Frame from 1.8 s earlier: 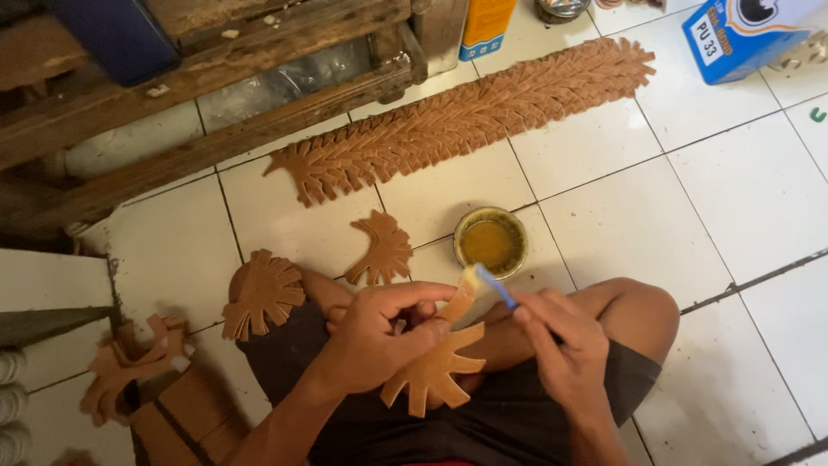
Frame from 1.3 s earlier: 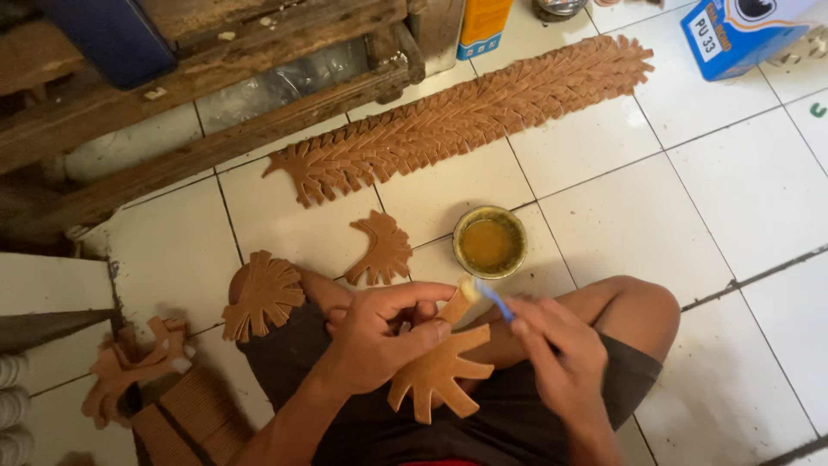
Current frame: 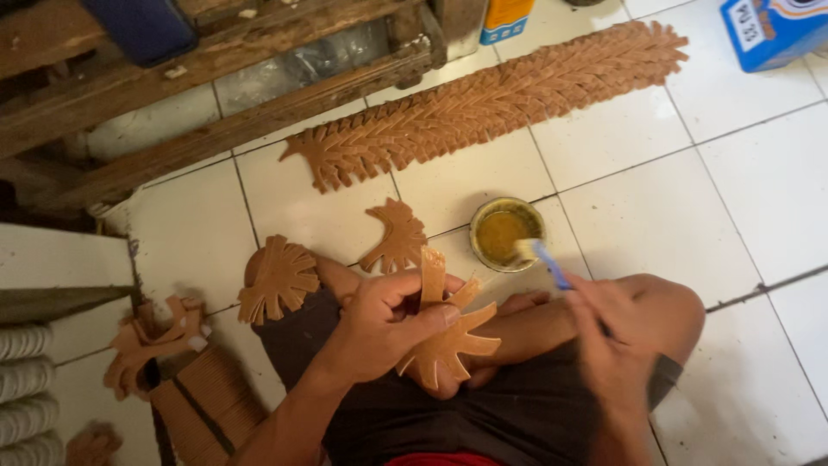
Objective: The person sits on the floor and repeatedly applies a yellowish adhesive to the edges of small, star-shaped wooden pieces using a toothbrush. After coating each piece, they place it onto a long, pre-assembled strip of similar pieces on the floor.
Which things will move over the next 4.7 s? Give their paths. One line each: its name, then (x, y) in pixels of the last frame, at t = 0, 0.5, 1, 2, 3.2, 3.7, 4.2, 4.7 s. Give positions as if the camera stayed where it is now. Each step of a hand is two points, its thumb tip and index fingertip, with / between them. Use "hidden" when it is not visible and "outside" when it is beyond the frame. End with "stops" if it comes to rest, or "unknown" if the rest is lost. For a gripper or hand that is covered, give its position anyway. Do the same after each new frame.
blue toothbrush: (552, 268) (627, 265) (511, 304) (578, 287) (525, 307) (511, 233) (674, 251) (528, 266)
tan star-shaped cutout piece: (446, 337) (428, 317) (441, 336) (436, 314) (428, 318) (424, 304) (411, 260) (419, 270)
left hand: (450, 313)/(459, 291) (427, 299)/(434, 262) (446, 324)/(462, 297) (446, 328)/(457, 296) (429, 317)/(448, 286) (437, 315)/(441, 278) (436, 276)/(437, 255) (447, 277)/(455, 250)
right hand: (565, 291)/(563, 269) (637, 284)/(637, 270) (534, 323)/(530, 301) (592, 311)/(582, 290) (538, 322)/(530, 302) (524, 246)/(524, 236) (670, 289)/(674, 278) (541, 293)/(539, 271)

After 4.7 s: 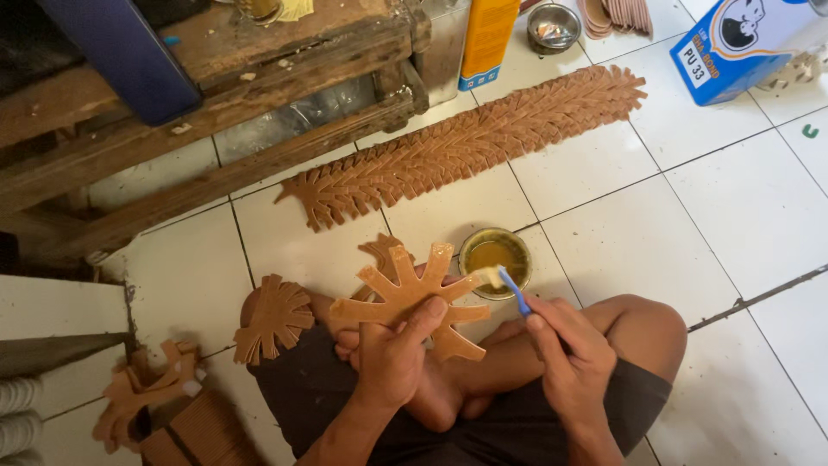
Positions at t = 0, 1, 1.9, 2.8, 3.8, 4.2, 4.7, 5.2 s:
blue toothbrush: (515, 291) (503, 305) (515, 306) (505, 310) (552, 278) (547, 271) (547, 274) (539, 274)
tan star-shaped cutout piece: (411, 300) (414, 293) (416, 293) (390, 272) (296, 226) (292, 219) (306, 206) (304, 206)
left hand: (439, 305)/(445, 279) (429, 299)/(426, 271) (449, 305)/(449, 286) (422, 284)/(425, 268) (296, 236)/(299, 237) (286, 222)/(290, 225) (300, 207)/(304, 213) (297, 208)/(300, 212)
right hand: (529, 317)/(525, 296) (522, 333)/(516, 313) (501, 328)/(500, 321) (518, 328)/(512, 306) (560, 282)/(549, 275) (553, 278)/(543, 274) (553, 282)/(549, 278) (547, 282)/(541, 282)

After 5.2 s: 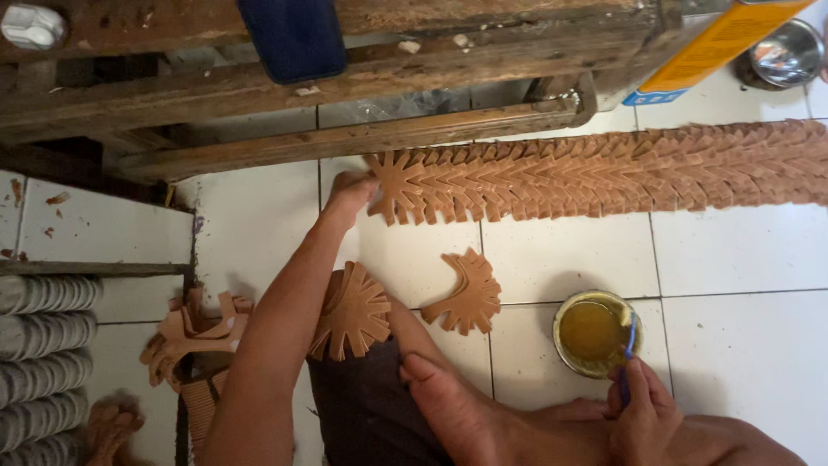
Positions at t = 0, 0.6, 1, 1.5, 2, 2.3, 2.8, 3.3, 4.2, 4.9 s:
blue toothbrush: (629, 349) (620, 340) (600, 335) (639, 352) (681, 437) (614, 423) (616, 444) (630, 449) (619, 443) outside
tan star-shaped cutout piece: (471, 294) (471, 294) (478, 295) (485, 322) outside outside outside outside outside outside
left hand: (381, 177)/(382, 181) (440, 191)/(440, 181) (460, 292)/(458, 281) (481, 299)/(475, 289) (540, 406)/(520, 405) (536, 441)/(537, 431) (534, 446)/(529, 439) (533, 446)/(544, 431) (542, 458)/(565, 423) (521, 439)/(542, 402)
right hand: (636, 364)/(627, 358) (625, 359)/(616, 344) (611, 359)/(614, 344) (672, 389)/(670, 371) outside/(702, 462) (632, 459)/(635, 433) outside/(640, 446) outside/(642, 455) outside/(646, 455) outside

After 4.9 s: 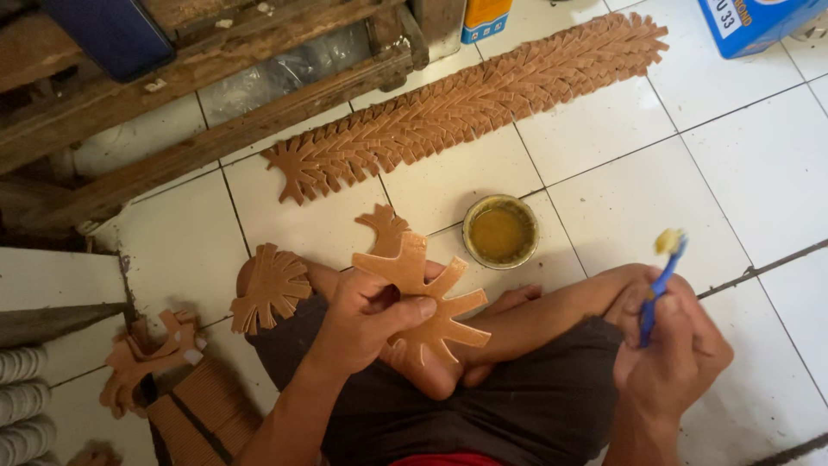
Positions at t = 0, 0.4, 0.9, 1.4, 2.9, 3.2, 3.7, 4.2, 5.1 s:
blue toothbrush: (661, 282) (511, 293) (577, 262) (562, 282) (521, 266) (514, 234) (631, 250) (520, 268) (611, 261)
tan star-shaped cutout piece: (424, 304) (439, 316) (432, 312) (420, 286) (436, 302) (400, 283) (399, 266) (421, 275) (405, 266)
left hand: (427, 305)/(437, 273) (443, 318)/(456, 287) (432, 316)/(446, 285) (417, 307)/(425, 273) (450, 322)/(462, 292) (429, 302)/(435, 277) (431, 281)/(435, 262) (456, 287)/(468, 260) (431, 270)/(438, 245)
right hand: (662, 303)/(646, 283) (539, 313)/(533, 290) (593, 278)/(586, 263) (578, 310)/(572, 289) (548, 291)/(539, 283) (528, 248)/(526, 238) (631, 260)/(630, 243) (538, 293)/(536, 271) (616, 276)/(605, 255)

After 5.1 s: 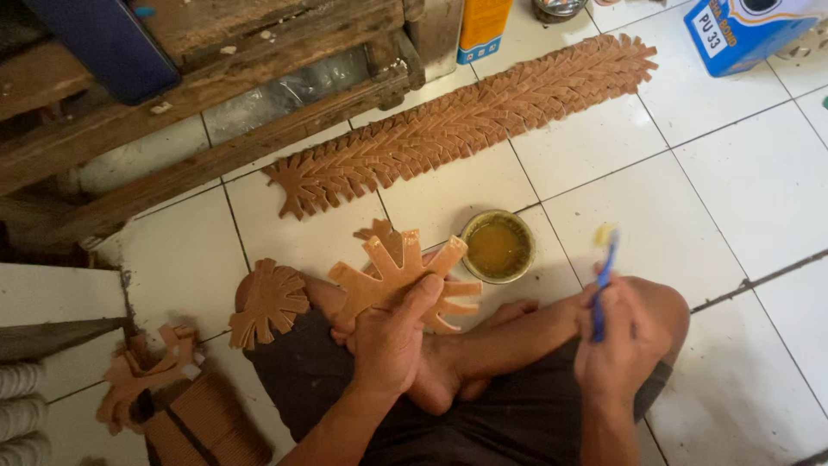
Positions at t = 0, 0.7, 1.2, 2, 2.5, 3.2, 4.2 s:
blue toothbrush: (604, 274) (529, 283) (528, 283) (499, 281) (532, 285) (519, 252) (519, 275)
tan star-shaped cutout piece: (401, 281) (411, 276) (418, 279) (401, 268) (412, 265) (370, 254) (408, 243)
left hand: (426, 284)/(434, 260) (440, 274)/(438, 247) (442, 279)/(446, 263) (438, 266)/(439, 247) (441, 270)/(448, 251) (407, 258)/(414, 250) (446, 251)/(454, 237)
right hand: (610, 290)/(599, 269) (543, 311)/(539, 290) (504, 306)/(503, 298) (510, 304)/(510, 284) (520, 303)/(518, 294) (537, 271)/(536, 262) (533, 304)/(531, 281)

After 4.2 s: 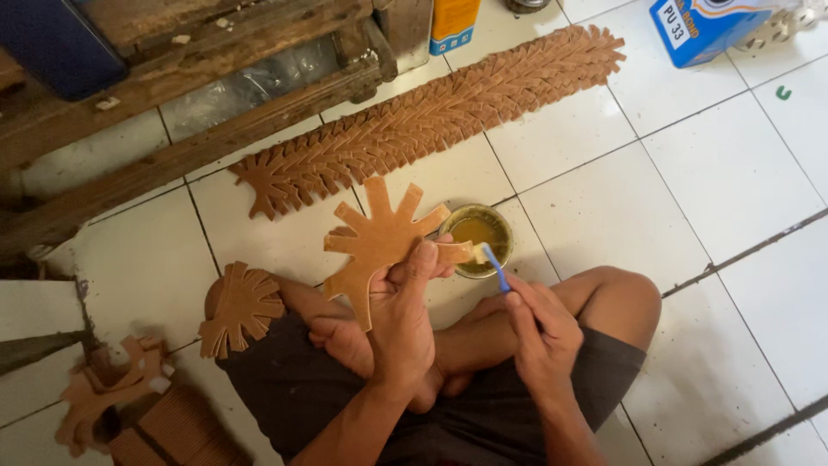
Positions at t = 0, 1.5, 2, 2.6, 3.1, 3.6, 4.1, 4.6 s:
blue toothbrush: (498, 269) (558, 236) (554, 237) (551, 239) (533, 236) (527, 229) (519, 237) (495, 241)
tan star-shaped cutout piece: (384, 242) (263, 189) (265, 193) (265, 193) (247, 187) stops
left hand: (424, 248)/(431, 234) (254, 189)/(259, 191) (255, 191)/(256, 190) (255, 196)/(259, 201) (265, 205)/(266, 194) (206, 267)/(204, 257) (382, 250)/(371, 239) (249, 319)/(222, 299)
right hand: (513, 298)/(510, 276) (561, 246)/(558, 237) (559, 249)/(558, 244) (559, 255)/(554, 249) (540, 257)/(539, 242) (535, 249)/(532, 236) (528, 257)/(528, 243) (508, 257)/(505, 244)

